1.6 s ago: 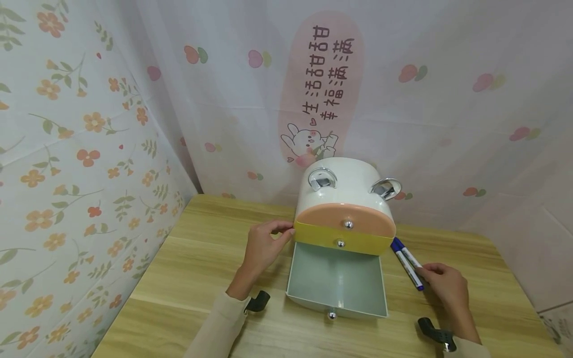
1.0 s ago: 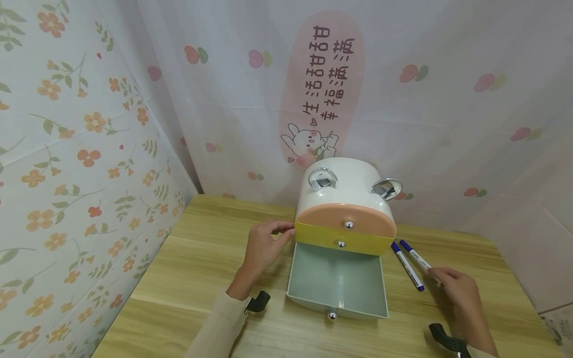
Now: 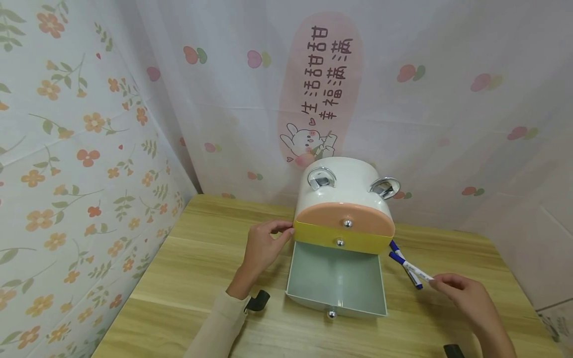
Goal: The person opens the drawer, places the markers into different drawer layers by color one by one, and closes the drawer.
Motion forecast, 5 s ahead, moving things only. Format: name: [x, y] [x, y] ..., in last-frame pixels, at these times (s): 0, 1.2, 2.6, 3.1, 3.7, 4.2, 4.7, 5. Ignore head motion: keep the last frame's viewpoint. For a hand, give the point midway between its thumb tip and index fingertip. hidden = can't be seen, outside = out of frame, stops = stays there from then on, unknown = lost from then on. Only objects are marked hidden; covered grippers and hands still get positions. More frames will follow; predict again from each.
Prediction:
white marker with blue cap: [415, 270] [399, 272] [365, 274] [356, 272] [339, 272] [329, 276] stops
right hand: [435, 280] [419, 281] [375, 273] [364, 271] [349, 279] [338, 289] [338, 294] [339, 294]

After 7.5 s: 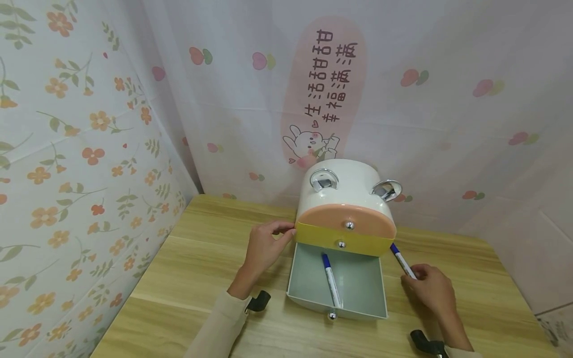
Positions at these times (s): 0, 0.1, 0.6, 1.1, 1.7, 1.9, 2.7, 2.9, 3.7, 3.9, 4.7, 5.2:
white marker with blue cap: [406, 267] [406, 268] [406, 268] [401, 270] [406, 267] [407, 265] [414, 257] [414, 255] [391, 258] [381, 258] [364, 270] [365, 269]
right hand: [412, 273] [411, 274] [412, 275] [410, 275] [413, 269] [414, 267] [421, 265] [421, 264] [403, 267] [395, 268] [382, 275] [381, 272]

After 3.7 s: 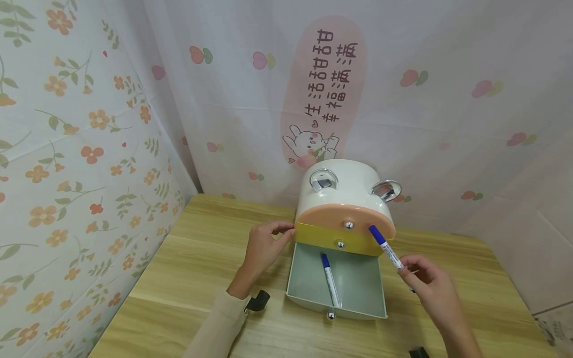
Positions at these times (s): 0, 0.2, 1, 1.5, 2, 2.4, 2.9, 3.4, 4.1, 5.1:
white marker with blue cap: [393, 258] [384, 257] [369, 270] [370, 268] [373, 267] [374, 268] [375, 272] [370, 272] [362, 276] [349, 280]
right hand: [402, 267] [394, 268] [381, 274] [381, 271] [382, 271] [381, 271] [382, 272] [378, 274] [374, 276] [360, 290]

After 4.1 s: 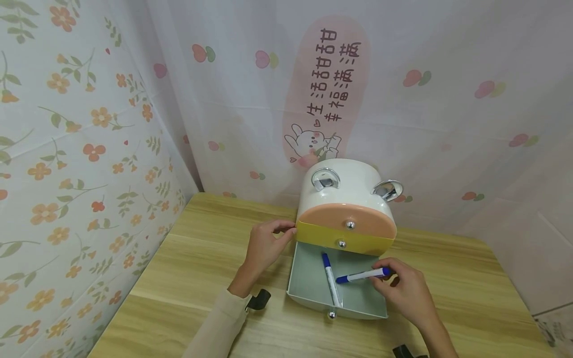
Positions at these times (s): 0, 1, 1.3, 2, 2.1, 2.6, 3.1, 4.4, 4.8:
white marker with blue cap: [364, 275] [350, 279] [349, 278] [347, 279] [346, 279] [332, 272] stops
right hand: [375, 275] [361, 289] [358, 292] [356, 295] [356, 295] [356, 294] [360, 294] [338, 326] [337, 324]

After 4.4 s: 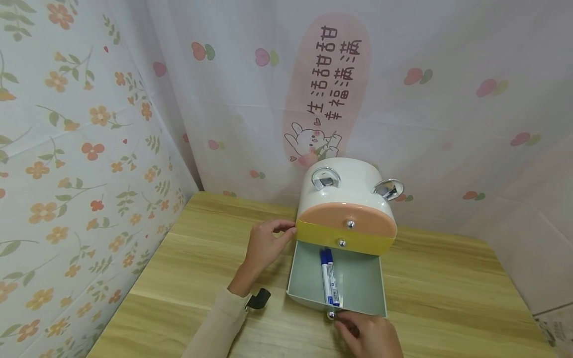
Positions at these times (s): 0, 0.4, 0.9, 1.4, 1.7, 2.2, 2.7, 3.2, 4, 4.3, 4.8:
pale green drawer with silver knob: [338, 282] [338, 283] [339, 278] [339, 270] [338, 266] [338, 262] [338, 258] [337, 256] stops
right hand: [338, 326] [337, 324] [339, 315] [340, 303] [340, 295] [341, 284] [341, 276] [341, 271] [341, 269] stops

